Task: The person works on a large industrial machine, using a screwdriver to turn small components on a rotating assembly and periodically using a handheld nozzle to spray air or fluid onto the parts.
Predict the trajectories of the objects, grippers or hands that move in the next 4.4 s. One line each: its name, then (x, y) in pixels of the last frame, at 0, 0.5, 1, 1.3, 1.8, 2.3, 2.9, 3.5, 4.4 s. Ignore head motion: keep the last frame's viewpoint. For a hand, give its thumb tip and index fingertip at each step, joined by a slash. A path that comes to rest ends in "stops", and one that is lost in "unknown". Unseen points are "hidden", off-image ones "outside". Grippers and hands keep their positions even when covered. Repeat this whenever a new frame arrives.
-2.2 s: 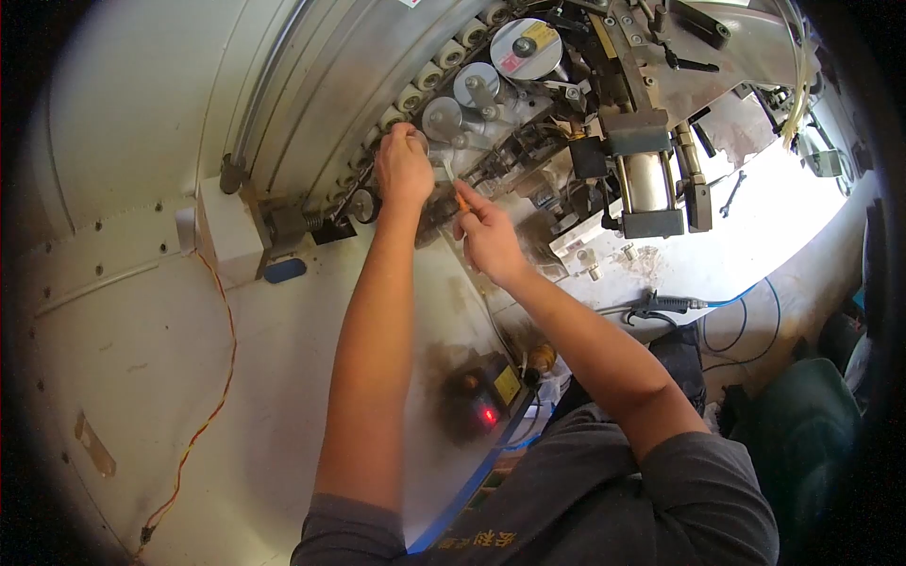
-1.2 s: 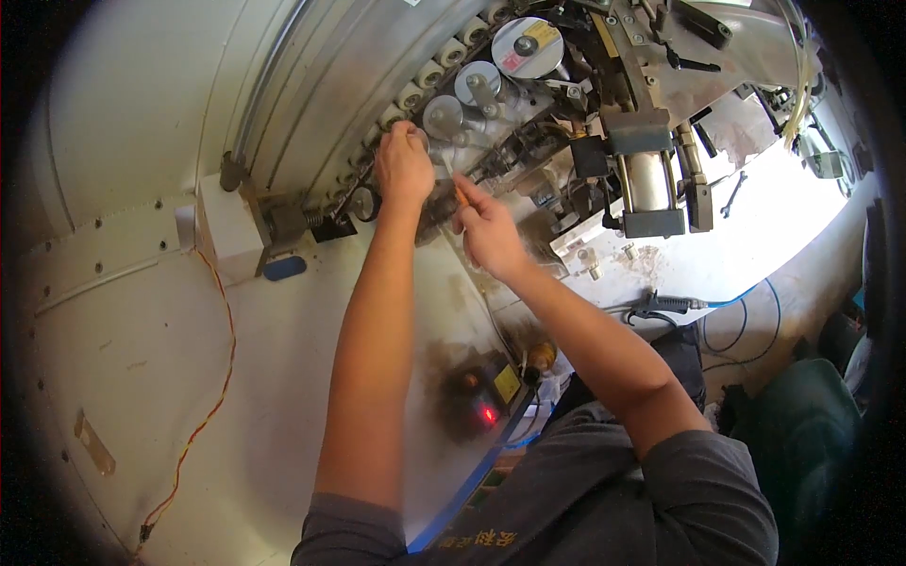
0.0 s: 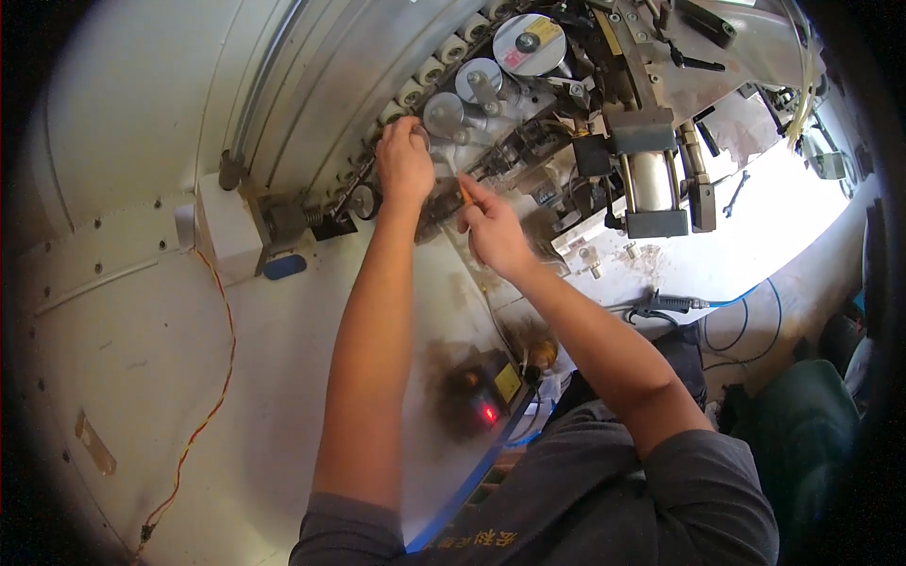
orange-handled flat screwdriver: (460, 184) (457, 176) (458, 179) (458, 174) (457, 184) (458, 184) (458, 176) (443, 173) (460, 177)
right hand: (470, 212)/(461, 177) (469, 209)/(460, 173) (468, 211)/(459, 176) (469, 207)/(458, 172) (469, 214)/(460, 179) (471, 214)/(461, 179) (459, 203)/(452, 168) (451, 199)/(445, 167) (461, 206)/(455, 174)

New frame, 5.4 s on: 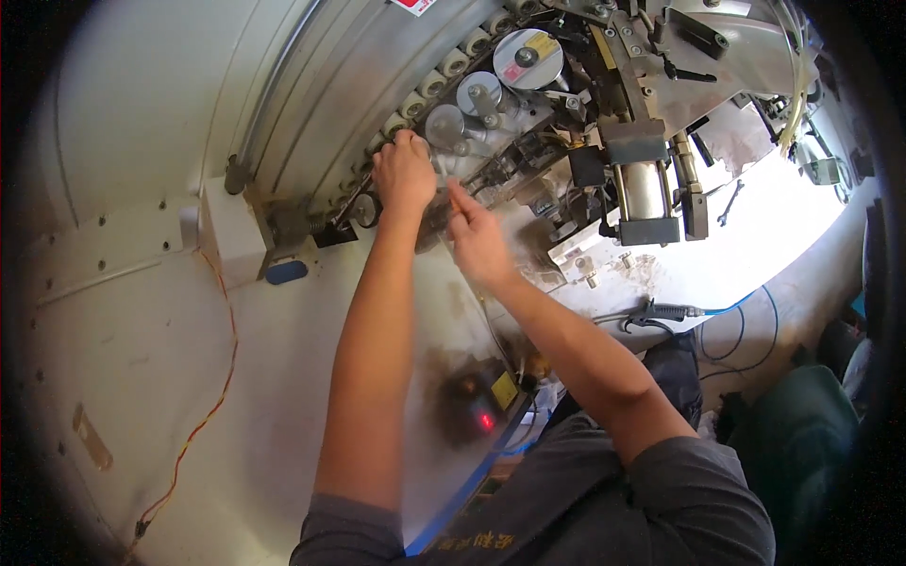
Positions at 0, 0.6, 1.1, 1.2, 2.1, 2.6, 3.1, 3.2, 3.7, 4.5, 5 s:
orange-handled flat screwdriver: (449, 190) (453, 186) (454, 188) (459, 187) (641, 355) (465, 233) (431, 213) stops
small steel pressure roller: hidden hidden hidden hidden (377, 193) (387, 182) stops
left hand: (419, 137)/(414, 136) (418, 133)/(409, 139) (419, 136)/(411, 138) (419, 136)/(410, 139) (598, 350)/(610, 330) (398, 167)/(390, 154) (395, 165)/(391, 166) (394, 166)/(391, 168) (394, 166)/(389, 167) (394, 166)/(390, 163) (393, 165)/(390, 159)
right hand: (462, 213)/(457, 182) (461, 211)/(459, 179) (462, 215)/(456, 183) (462, 213)/(456, 182) (673, 373)/(658, 350) (476, 263)/(470, 233) (436, 235)/(436, 208) (437, 234)/(437, 209) (441, 233)/(438, 206) stops

